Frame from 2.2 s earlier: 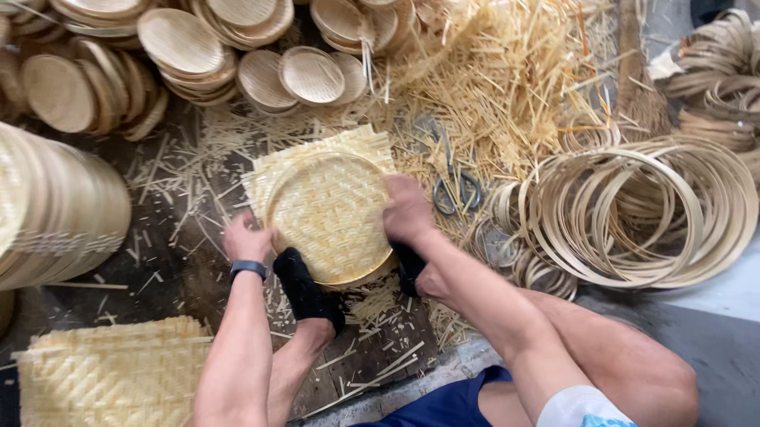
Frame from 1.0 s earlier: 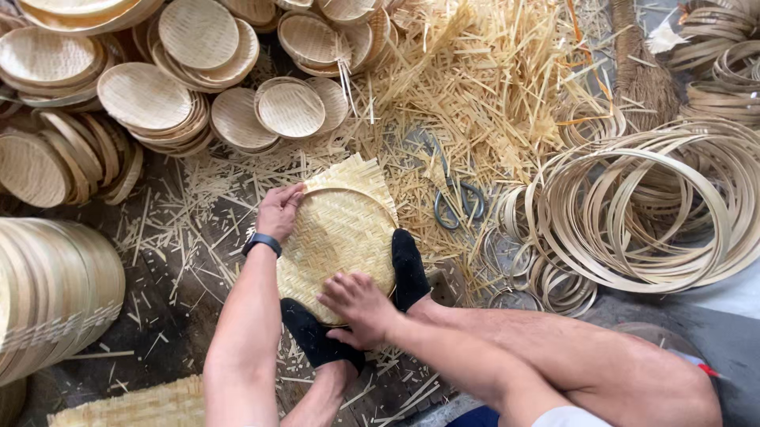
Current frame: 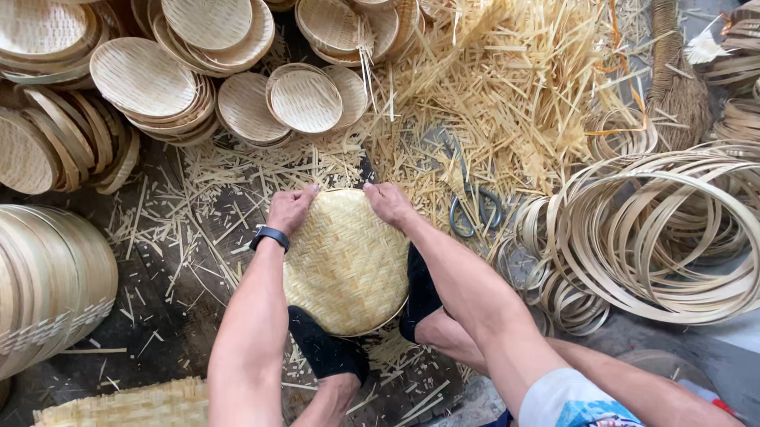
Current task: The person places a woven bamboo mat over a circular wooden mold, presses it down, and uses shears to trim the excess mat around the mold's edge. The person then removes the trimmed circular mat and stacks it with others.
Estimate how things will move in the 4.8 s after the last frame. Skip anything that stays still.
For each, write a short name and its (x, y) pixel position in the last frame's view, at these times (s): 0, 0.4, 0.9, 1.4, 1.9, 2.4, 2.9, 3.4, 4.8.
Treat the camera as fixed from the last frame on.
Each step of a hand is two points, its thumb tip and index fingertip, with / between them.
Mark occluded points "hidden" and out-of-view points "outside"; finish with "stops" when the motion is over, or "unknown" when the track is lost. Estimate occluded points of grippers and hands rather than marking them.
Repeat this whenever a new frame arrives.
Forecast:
woven bamboo mat: (346, 261) (343, 263) (335, 250) (342, 269) (346, 271) (350, 250) (361, 283) (364, 282) (349, 282)
thin bamboo hoop: (346, 263) (341, 265) (328, 247) (323, 227) (345, 266) (351, 246) (361, 281) (364, 284) (349, 282)
round wooden mold: hidden hidden hidden hidden hidden (348, 242) (360, 278) (364, 281) (348, 279)
large metal shears: (470, 192) (470, 192) (470, 192) (470, 192) (470, 192) (470, 192) (470, 192) (470, 192) (428, 250)
left hand: (314, 187)/(306, 208) (276, 219)/(279, 234) (251, 234)/(265, 250) (251, 262)/(238, 265) (258, 274)/(282, 269) (231, 258)/(262, 254) (308, 284)/(295, 285) (321, 280)/(288, 277) (393, 295)/(364, 250)
right hand: (367, 185)/(373, 200) (368, 183)/(374, 198) (381, 186)/(380, 187) (469, 215)/(480, 203) (407, 221)/(404, 230) (430, 185)/(407, 202) (408, 248)/(419, 240) (417, 246)/(428, 236) (440, 266)/(457, 252)

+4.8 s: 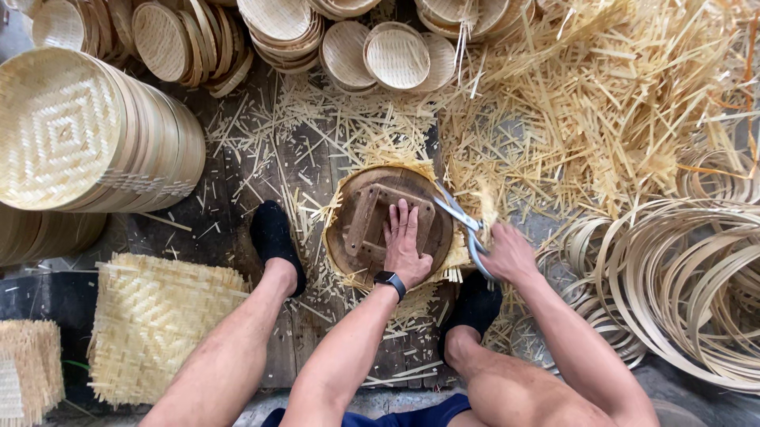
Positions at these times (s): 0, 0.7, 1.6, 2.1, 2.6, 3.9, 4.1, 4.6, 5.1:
large metal shears: (470, 225) (483, 217) (484, 215) (480, 204) (477, 209) (464, 203) (451, 194) stops
frayed bamboo mat offcut: (487, 204) (487, 204) (487, 204) (487, 204) (487, 204) (479, 176) (469, 172) (465, 181) (464, 190)
left hand: (424, 253)/(414, 203) (412, 264)/(424, 218) (394, 275)/(419, 251) (422, 265)/(409, 225) (423, 270)/(414, 223) (391, 282)/(407, 236) (387, 279)/(405, 235) (429, 242)/(392, 201) (418, 262)/(403, 208)
right hand: (475, 245)/(497, 239) (488, 224)/(507, 217) (482, 222)/(505, 213) (492, 220)/(507, 207) (487, 220)/(503, 206) (479, 213)/(491, 200) (464, 209)/(483, 195) (463, 217)/(482, 193) (469, 220)/(478, 190)

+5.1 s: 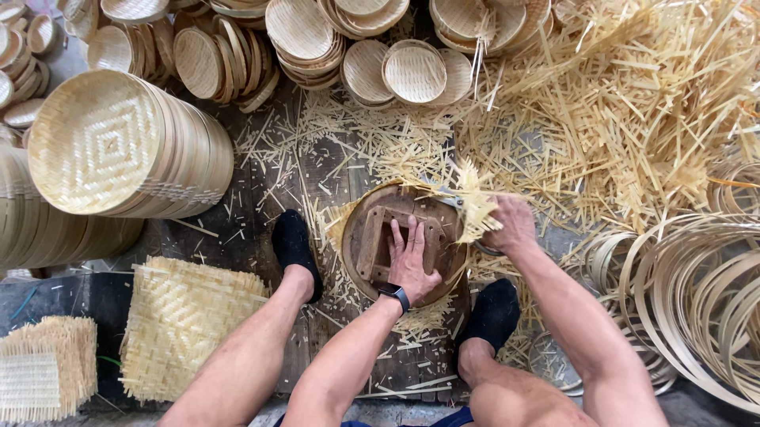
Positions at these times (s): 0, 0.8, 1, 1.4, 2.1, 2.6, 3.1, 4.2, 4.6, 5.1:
woven bamboo mat: (401, 243) (406, 246) (405, 245) (402, 248) (405, 249) (404, 252) (401, 254) (409, 248) (409, 248) (408, 260)
thin bamboo hoop: (403, 243) (408, 248) (405, 248) (401, 251) (405, 251) (404, 252) (401, 254) (409, 248) (409, 248) (408, 260)
large metal shears: (468, 209) (471, 220) (480, 223) (466, 225) (480, 228) (477, 228) (466, 221) (552, 199) stops
frayed bamboo mat offcut: (474, 204) (481, 205) (489, 207) (472, 212) (480, 217) (471, 213) (464, 216) (463, 226) (452, 216) hidden
left hand: (433, 275)/(419, 221) (412, 293)/(436, 244) (414, 288)/(426, 241) (439, 271)/(407, 231) (425, 291)/(419, 244) (414, 305)/(421, 253) (400, 309)/(423, 257) (431, 218)/(433, 183) (409, 181)/(408, 177) (443, 217)/(436, 211)
right hand: (485, 235)/(494, 206) (488, 234)/(499, 205) (493, 235)/(506, 218) (481, 239)/(495, 223) (491, 249)/(508, 223) (493, 244)/(508, 227) (484, 244)/(497, 222) (452, 274)/(494, 213) (457, 229)/(467, 209) (460, 260)/(461, 260)

